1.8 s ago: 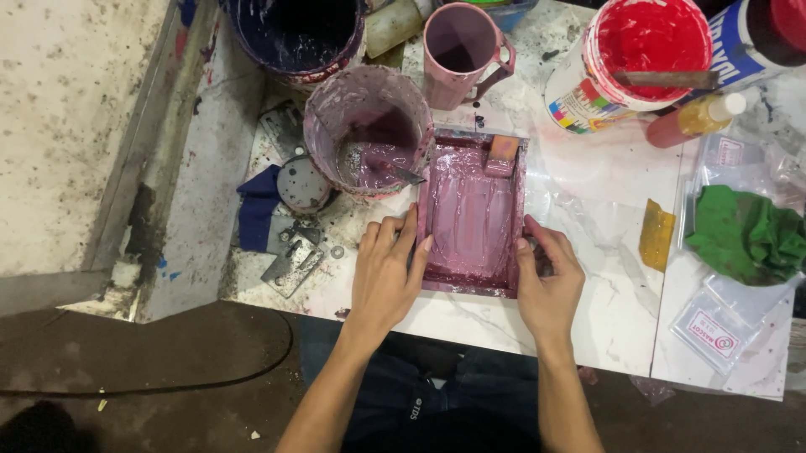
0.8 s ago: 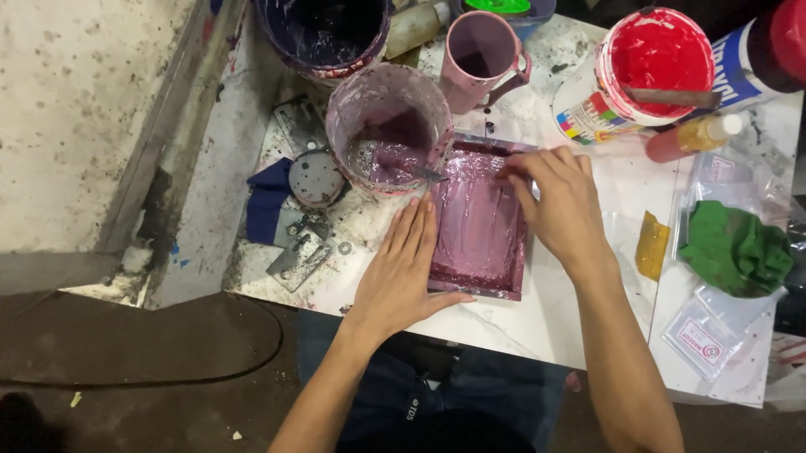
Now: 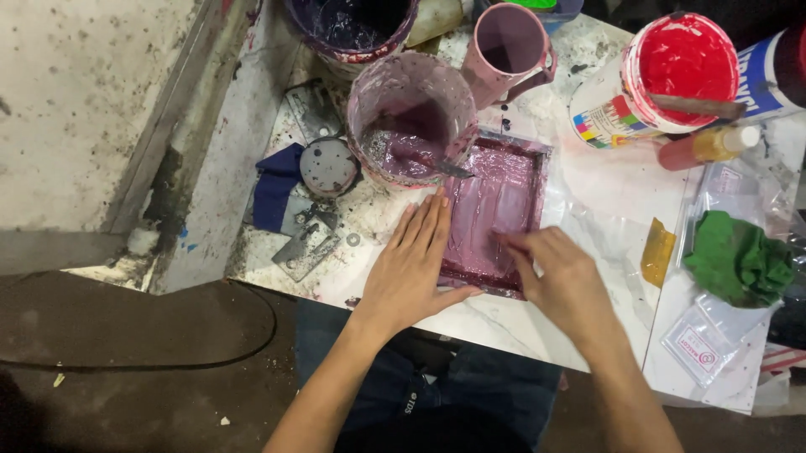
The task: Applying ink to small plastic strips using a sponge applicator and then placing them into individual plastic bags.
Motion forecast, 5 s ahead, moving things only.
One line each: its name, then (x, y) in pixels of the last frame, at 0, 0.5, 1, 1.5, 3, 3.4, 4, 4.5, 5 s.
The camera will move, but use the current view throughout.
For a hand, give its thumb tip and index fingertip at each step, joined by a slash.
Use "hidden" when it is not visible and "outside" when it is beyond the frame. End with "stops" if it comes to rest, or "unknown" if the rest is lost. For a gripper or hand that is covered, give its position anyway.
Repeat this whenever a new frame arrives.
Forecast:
small orange ink applicator: (506, 243) (494, 222) (503, 206) (487, 184) (500, 233) (496, 249) (486, 252) (506, 172) (495, 262)
right hand: (509, 245)/(507, 242) (497, 234)/(497, 239) (509, 228)/(506, 229) (488, 201)/(490, 199) (507, 241)/(503, 238) (503, 263)/(499, 267) (490, 263)/(489, 270) (506, 179)/(510, 175) (501, 265)/(504, 269)

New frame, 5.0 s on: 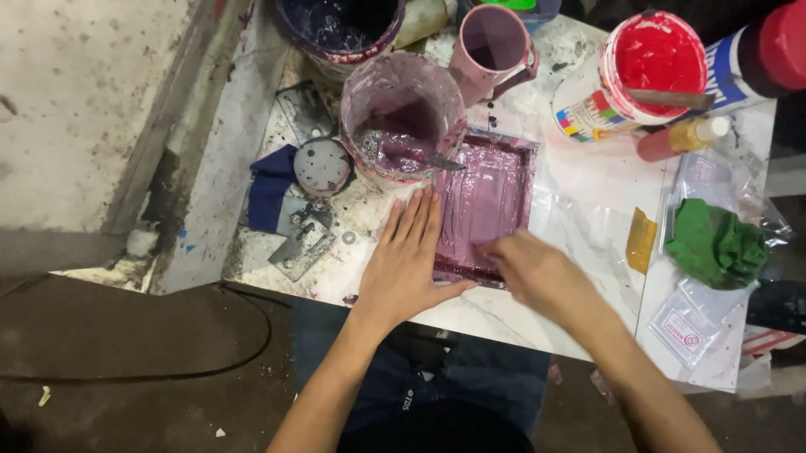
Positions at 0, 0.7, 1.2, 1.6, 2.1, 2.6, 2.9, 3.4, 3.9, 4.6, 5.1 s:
ink-covered screen printing frame: (484, 210) (483, 209) (485, 213) (484, 211) (493, 209) (495, 207) (488, 209) (518, 205) (601, 256) (563, 250) (519, 220)
small orange ink applicator: (487, 253) (484, 262) (500, 149) (500, 149) (500, 149) (504, 141) (500, 145) (518, 133) (631, 183) (595, 192) (538, 159)
left hand: (475, 290)/(439, 196) (474, 291)/(439, 197) (475, 291)/(440, 198) (468, 295)/(439, 200) (480, 298)/(442, 197) (533, 366)/(535, 345) (531, 303)/(522, 308) (576, 319)/(548, 280) (533, 318)/(543, 271) (466, 225)/(468, 192) (500, 294)/(468, 227)
right hand: (494, 255)/(496, 260) (483, 265)/(485, 261) (522, 147)/(528, 118) (535, 243)/(529, 239) (528, 253)/(542, 230) (539, 238)/(545, 232) (539, 237)/(545, 225) (582, 232)/(578, 221) (651, 314)/(655, 300) (602, 304)/(605, 294) (558, 266)/(561, 253)

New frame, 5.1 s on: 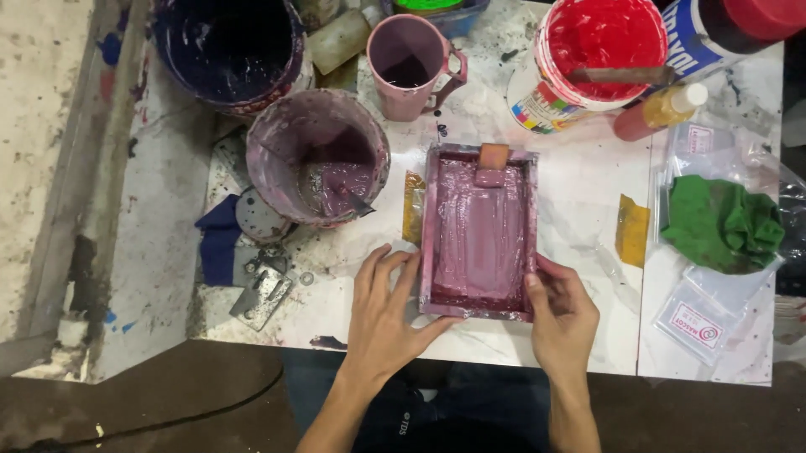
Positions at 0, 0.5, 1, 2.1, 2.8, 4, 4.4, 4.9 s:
small orange ink applicator: (491, 165) (491, 165) (491, 165) (504, 196) (488, 206) (486, 284) (500, 214) (489, 195)
left hand: (464, 320)/(419, 254) (462, 316)/(419, 253) (460, 312)/(419, 253) (475, 314)/(427, 236) stops
right hand: (530, 278)/(535, 261) (523, 277)/(533, 256) (519, 275)/(530, 254) (514, 204)/(502, 195) (497, 214)/(485, 208) (498, 292)/(491, 293) (505, 229)/(500, 227) (500, 208)/(494, 199)

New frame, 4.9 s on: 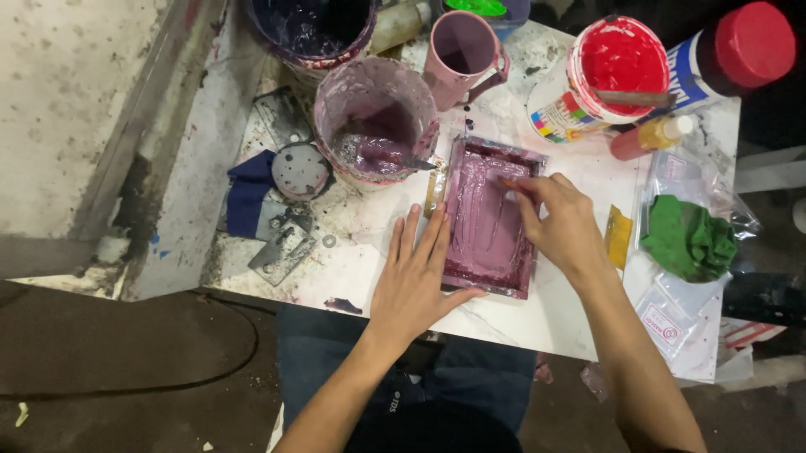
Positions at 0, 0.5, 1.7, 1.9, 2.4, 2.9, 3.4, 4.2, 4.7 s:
small orange ink applicator: (510, 186) (499, 184) (497, 261) (509, 190) (499, 183) (493, 267) (466, 215) (475, 251) (502, 184)
right hand: (518, 199)/(515, 190) (508, 191)/(499, 188) (505, 264)/(500, 259) (513, 201)/(514, 197) (506, 192)/(497, 189) (498, 278)/(487, 274) (469, 221)/(459, 217) (483, 257)/(470, 251) (510, 190)/(509, 180)

